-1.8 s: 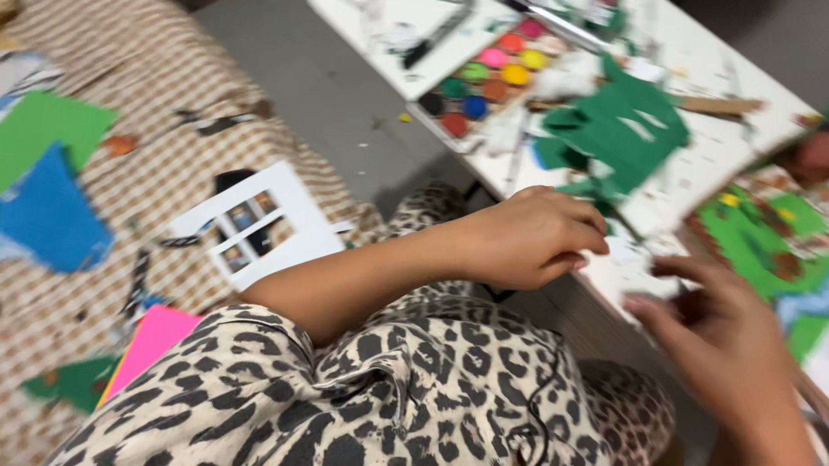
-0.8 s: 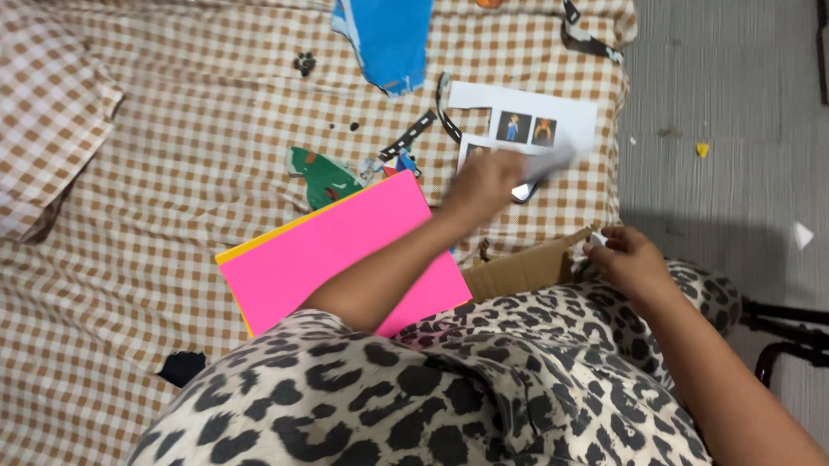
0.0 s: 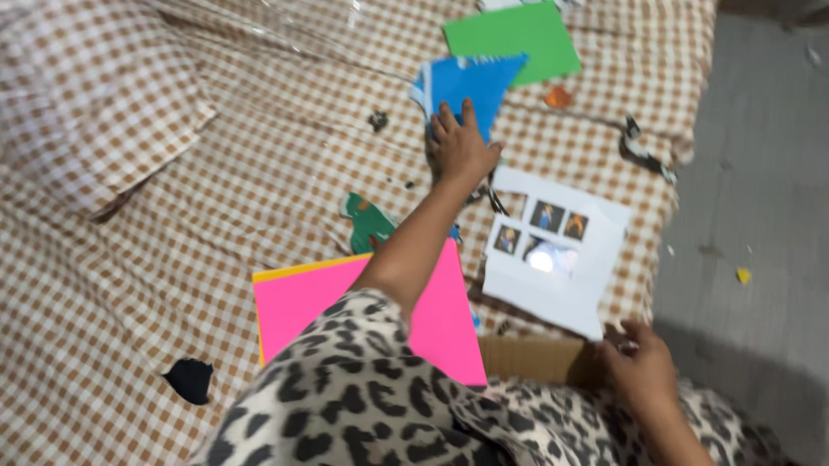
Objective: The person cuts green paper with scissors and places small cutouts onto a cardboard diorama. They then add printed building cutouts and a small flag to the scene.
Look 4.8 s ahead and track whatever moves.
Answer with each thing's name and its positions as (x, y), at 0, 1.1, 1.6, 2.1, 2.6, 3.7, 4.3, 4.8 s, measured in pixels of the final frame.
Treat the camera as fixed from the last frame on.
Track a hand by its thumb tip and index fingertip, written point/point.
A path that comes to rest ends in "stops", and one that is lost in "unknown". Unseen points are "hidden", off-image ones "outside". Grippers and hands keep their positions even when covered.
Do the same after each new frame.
large blue paper scrap: (466, 91) (427, 126) (427, 126) (427, 126) (427, 126) hidden hidden hidden
light green paper sheet: (516, 41) (495, 20) (553, 115) (553, 115) (553, 115) hidden hidden hidden
left hand: (494, 143)/(471, 104) (475, 64)/(477, 56) (669, 140)/(682, 111) outside outside outside outside outside
right hand: (601, 342)/(623, 325) (580, 303)/(594, 288) (653, 374)/(676, 349) outside outside outside unknown

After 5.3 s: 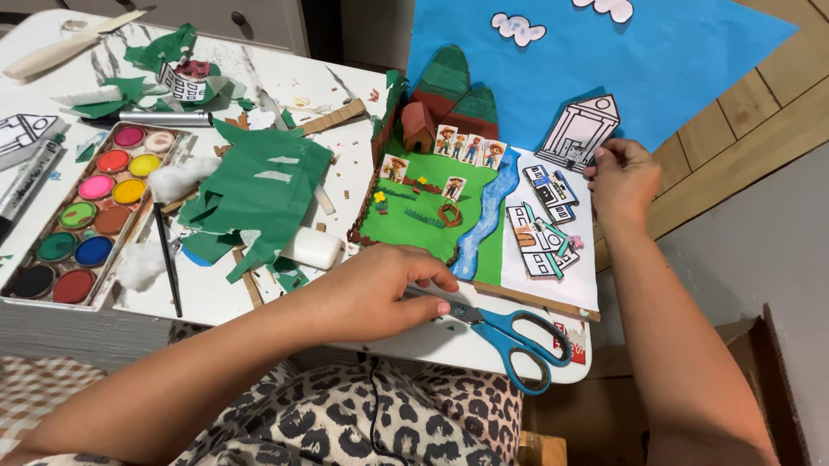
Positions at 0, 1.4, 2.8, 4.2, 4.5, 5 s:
tall columned building cutout: (579, 132) (593, 132) (584, 126) (575, 113) stops
blue and white building cutout: (551, 192) (563, 188) (613, 182) (611, 181) (591, 181) (628, 179)
left hand: (443, 313)/(449, 295) (545, 130)/(542, 128) (547, 147)/(549, 144) (440, 286)/(447, 275) stops
right hand: (602, 149)/(601, 145) (560, 192)/(591, 192) (623, 169)/(637, 169) (628, 175)/(641, 173) (605, 178)/(619, 174) (640, 176)/(659, 169)

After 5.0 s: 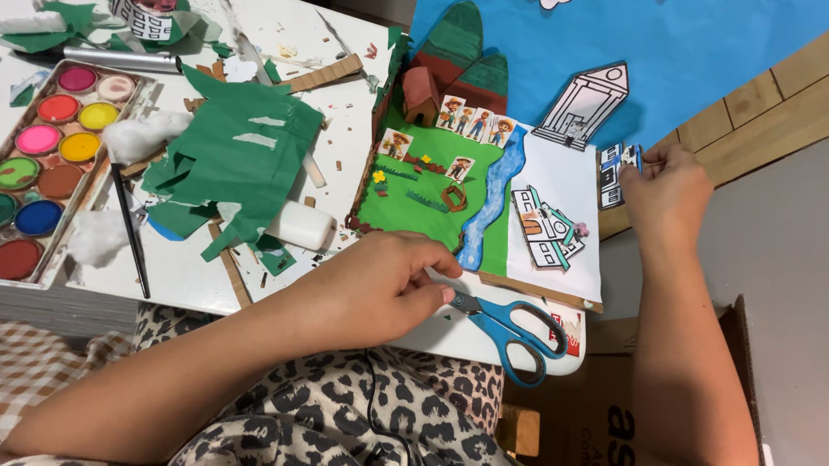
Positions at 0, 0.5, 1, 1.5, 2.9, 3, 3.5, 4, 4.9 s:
blue and white building cutout: (619, 175) (571, 178) (561, 172) (561, 172) hidden hidden hidden hidden hidden
teal-roofed building cutout: (545, 229) (545, 229) (545, 217) (577, 169) (575, 170) (575, 170) (575, 170) hidden hidden
white hospital cutout with pink cross: hidden hidden hidden (554, 235) (553, 226) (551, 228) (547, 228) (573, 168) hidden
left hand: (448, 297)/(449, 280) (447, 299)/(446, 281) (443, 295)/(444, 278) (440, 296)/(441, 278) (424, 298)/(424, 282) (424, 300)/(422, 284) (424, 303)/(422, 285) (423, 310)/(423, 293) (234, 400)/(240, 386)
right hand: (628, 171)/(647, 165) (587, 171)/(600, 162) (534, 256)/(570, 220) (573, 199)/(604, 173) (548, 251)/(583, 205) (547, 252)/(581, 202) (539, 255)/(572, 196) (565, 194)/(600, 144) (250, 439)/(225, 387)

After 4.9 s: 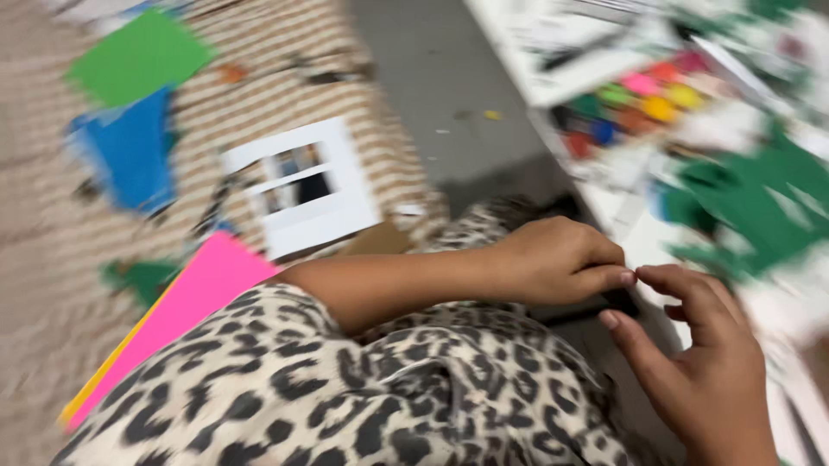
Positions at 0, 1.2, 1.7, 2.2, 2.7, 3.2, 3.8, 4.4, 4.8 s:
white sheet with printed figures: (303, 188) (390, 132) (398, 186) (393, 216) stops
straight black paper road strip: (214, 207) (214, 207) (252, 142) (276, 135) (341, 116) (353, 119) (456, 106) outside outside
curved black paper road strip: hidden (228, 112) (228, 112) (228, 112) (228, 112) (297, 99) (406, 122) (822, 382) outside
bent black paper road strip: (321, 74) (321, 74) (321, 74) (321, 74) (321, 74) (321, 74) (386, 51) (784, 16) outside
left hand: (626, 286)/(623, 281) (382, 156)/(386, 138) (271, 152)/(260, 147) (306, 140)/(300, 133) (357, 132)/(351, 126) (344, 126)/(337, 116) (381, 63)/(379, 38) (654, 77)/(658, 80) outside
right hand: (614, 319)/(647, 276) (419, 158)/(432, 134) (438, 169)/(432, 163) (404, 167)/(418, 135) (393, 147)/(397, 157) (398, 152)/(398, 154) (492, 153)/(490, 158) outside outside

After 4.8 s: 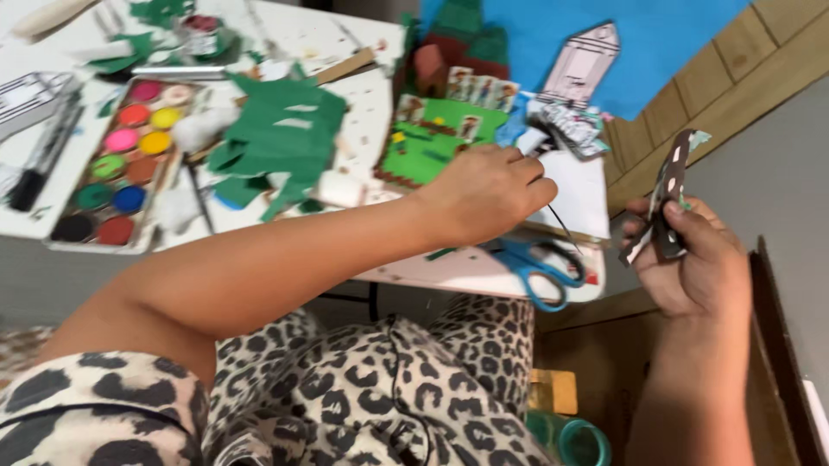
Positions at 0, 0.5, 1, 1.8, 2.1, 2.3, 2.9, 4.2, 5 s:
straight black paper road strip: (672, 192) (669, 148) (649, 136) (612, 160) (595, 184) stops
curved black paper road strip: (640, 239) (672, 180) (654, 143) (589, 154) (580, 168) (579, 169) hidden hidden hidden
bent black paper road strip: (551, 201) (558, 184) (583, 189) stops
left hand: (526, 198)/(531, 193) (571, 157)/(583, 155) (633, 115)/(626, 112) (580, 131)/(581, 122) (578, 131)/(579, 120) (574, 124)/(580, 109) (387, 255)/(383, 229) outside outside
right hand: (672, 208)/(659, 203) (683, 157)/(672, 155) (663, 133)/(644, 136) (632, 164)/(643, 156) (641, 160)/(647, 153) (652, 152)/(659, 144) (415, 286)/(411, 258) (187, 415)/(174, 382) (262, 359)/(240, 328)

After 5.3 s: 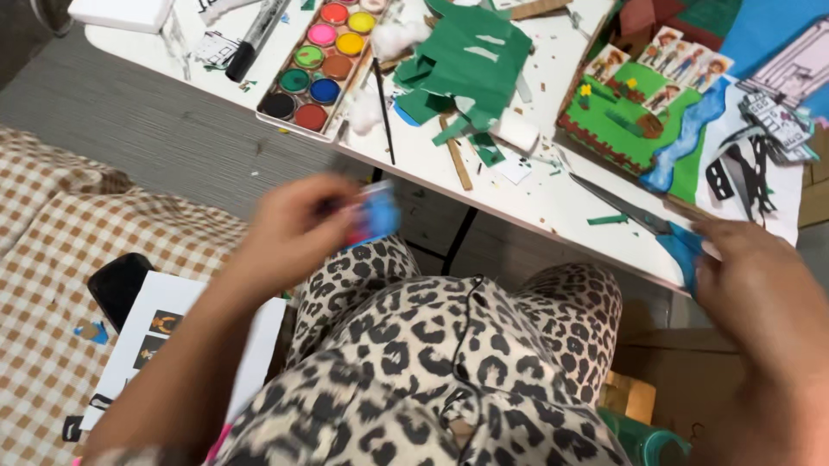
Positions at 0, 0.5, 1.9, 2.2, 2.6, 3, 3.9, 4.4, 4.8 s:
small red and blue flag cutout: (372, 215) (484, 197) (465, 154) (466, 152) (463, 154) (461, 153) (461, 155) (467, 148) (481, 152)
blue-handled scissors: (671, 237) (671, 243) (554, 251) (556, 249) (555, 249) (554, 248) (554, 252) (566, 246) (552, 247)
left hand: (345, 223)/(350, 209) (488, 199)/(488, 178) (520, 176)/(519, 148) (518, 173)/(519, 144) (519, 174)/(518, 146) (516, 175)/(518, 145) (515, 177)/(517, 149) (503, 146)/(512, 113) (518, 150)/(515, 141)
right hand: (684, 254)/(686, 221) (703, 278)/(703, 234) (520, 295)/(515, 260) (521, 296)/(514, 259) (518, 293)/(512, 259) (515, 292)/(510, 259) (509, 283)/(514, 277) (544, 278)/(524, 265) (517, 292)/(510, 260)

